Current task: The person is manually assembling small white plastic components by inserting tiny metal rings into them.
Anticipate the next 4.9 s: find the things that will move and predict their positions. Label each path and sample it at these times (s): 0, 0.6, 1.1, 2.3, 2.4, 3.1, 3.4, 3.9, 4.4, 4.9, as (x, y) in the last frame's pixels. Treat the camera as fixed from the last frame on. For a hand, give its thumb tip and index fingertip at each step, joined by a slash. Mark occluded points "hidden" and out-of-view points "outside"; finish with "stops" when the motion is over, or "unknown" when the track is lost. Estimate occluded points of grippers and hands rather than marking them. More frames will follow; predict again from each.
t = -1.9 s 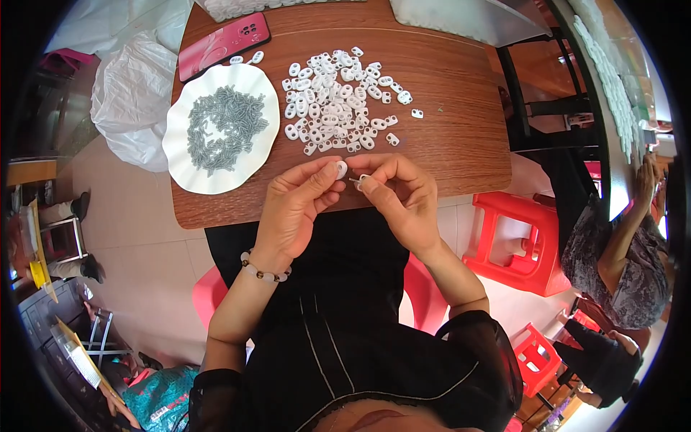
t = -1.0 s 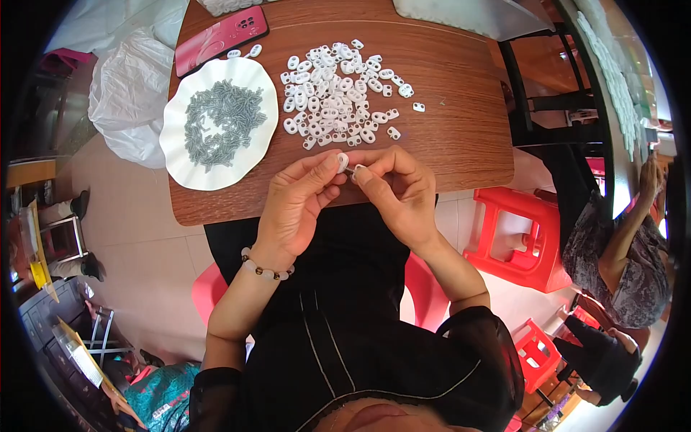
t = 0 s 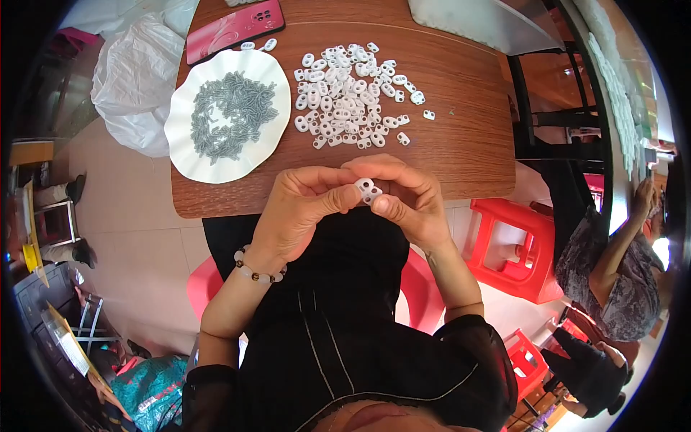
white oval cord-lock shell: (364, 187) (365, 191) (369, 194) (375, 207) (374, 207) (376, 207) (378, 199) (372, 177) (367, 166) (369, 154)
white two-hole cord-lock insert: (374, 194) (373, 199) (376, 202) (380, 216) (380, 216) (379, 213) (378, 202) (377, 182) (371, 170) (373, 157)
left hand: (351, 191)/(357, 178) (354, 196)/(360, 184) (356, 197)/(365, 199) (368, 208)/(374, 209) (366, 210)/(374, 211) (365, 208)/(373, 212) (364, 201)/(372, 208) (356, 174)/(372, 179) (356, 166)/(366, 168) (358, 154)/(367, 161)
right hand: (373, 203)/(359, 168) (369, 211)/(355, 173) (370, 217)/(358, 182) (377, 234)/(353, 194) (376, 234)/(353, 195) (366, 221)/(353, 192) (369, 210)/(354, 186) (381, 192)/(354, 154) (368, 177)/(350, 147) (370, 159)/(350, 145)

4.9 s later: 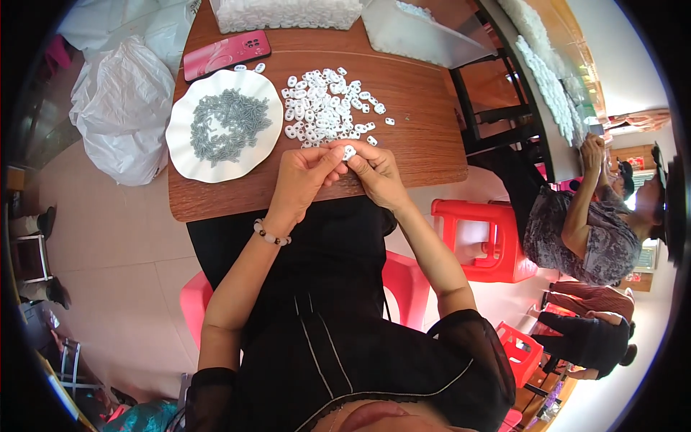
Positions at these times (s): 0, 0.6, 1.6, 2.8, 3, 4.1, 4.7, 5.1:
white two-hole cord-lock insert: hidden hidden hidden (335, 146) (326, 151) hidden (345, 163) (340, 150)
left hand: (340, 152)/(345, 160) (333, 142)/(347, 156) (335, 151)/(347, 164) (335, 152)/(334, 154) (330, 153)/(323, 163) (325, 144)/(325, 144) (340, 157)/(338, 144) (335, 149)/(337, 145)
right hand: (349, 156)/(331, 147) (358, 148)/(341, 137) (392, 108)/(393, 100) (350, 152)/(343, 142) (352, 147)/(350, 138) (338, 147)/(334, 147) (348, 149)/(340, 138) (345, 155)/(346, 150)

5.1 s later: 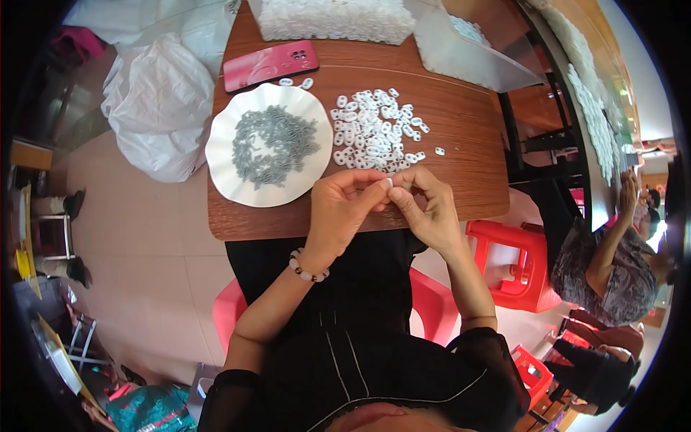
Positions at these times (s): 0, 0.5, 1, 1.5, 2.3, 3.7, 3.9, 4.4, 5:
white two-hole cord-lock insert: (389, 183) (387, 180) (387, 182) (378, 186) (367, 175) (379, 187) (379, 187) (376, 188) (383, 182)
left hand: (384, 183)/(386, 177) (376, 181)/(376, 178) (251, 153)/(249, 145) (254, 134)/(251, 134) (352, 170)/(359, 153) (370, 186)/(377, 169) (370, 186)/(377, 169) (371, 188)/(377, 169) (359, 182)/(361, 182)
right hand: (394, 189)/(395, 182) (393, 185)/(394, 187) (394, 186)/(394, 188) (383, 189)/(384, 191) (373, 176)/(371, 179) (385, 189)/(385, 190) (384, 190)/(384, 191) (383, 192)/(381, 192) (388, 184)/(384, 188)

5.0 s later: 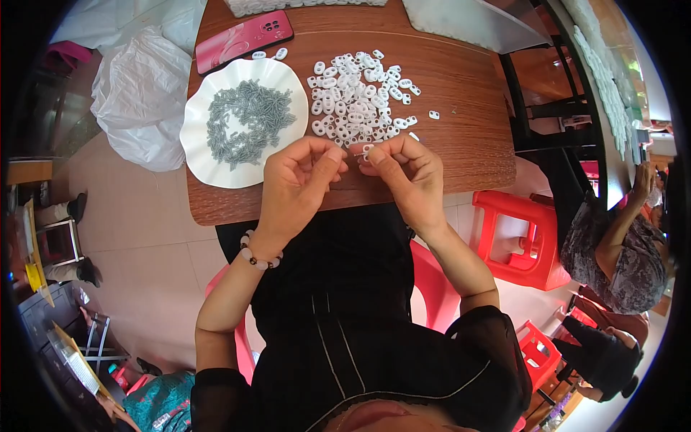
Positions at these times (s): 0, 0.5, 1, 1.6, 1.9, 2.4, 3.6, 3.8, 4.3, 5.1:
white two-hole cord-lock insert: (367, 151) (363, 158) (366, 156) (415, 152) (409, 155) (390, 163) (385, 166) (384, 167) (382, 171) (387, 196)
white oval cord-lock shell: (364, 164) (364, 164) (364, 164) (364, 164) (367, 158) (362, 159) (365, 164) (366, 165) (367, 168) (378, 190)
small metal spring: (358, 154) hidden hidden (405, 153) (400, 157) (380, 164) (376, 167) (376, 169) (376, 173) hidden
left hand: (338, 153)/(342, 152) (352, 161)/(357, 161) (354, 160)/(360, 158) (365, 172)/(360, 154) (365, 167)/(360, 159) (349, 157)/(362, 159) (352, 162)/(367, 163) (354, 164)/(366, 164) (357, 169)/(367, 166) (370, 185)/(374, 189)
right hand: (373, 153)/(369, 158) (371, 161)/(366, 161) (373, 160)/(368, 161) (421, 152)/(415, 156) (416, 156)/(410, 159) (396, 165)/(394, 167) (392, 169)/(390, 172) (390, 171)/(388, 175) (389, 173)/(386, 177) (385, 207)/(367, 163)

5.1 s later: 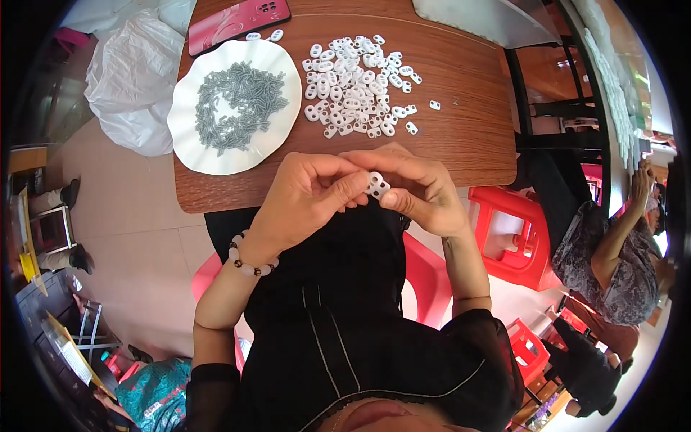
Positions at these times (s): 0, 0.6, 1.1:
white oval cord-lock shell: (374, 181) (377, 187) (378, 195)
left hand: (365, 177)/(370, 180) (367, 181)/(378, 183) (372, 193)/(380, 197)
right hand: (380, 200)/(363, 153) (380, 204)/(360, 170) (377, 214)/(360, 178)

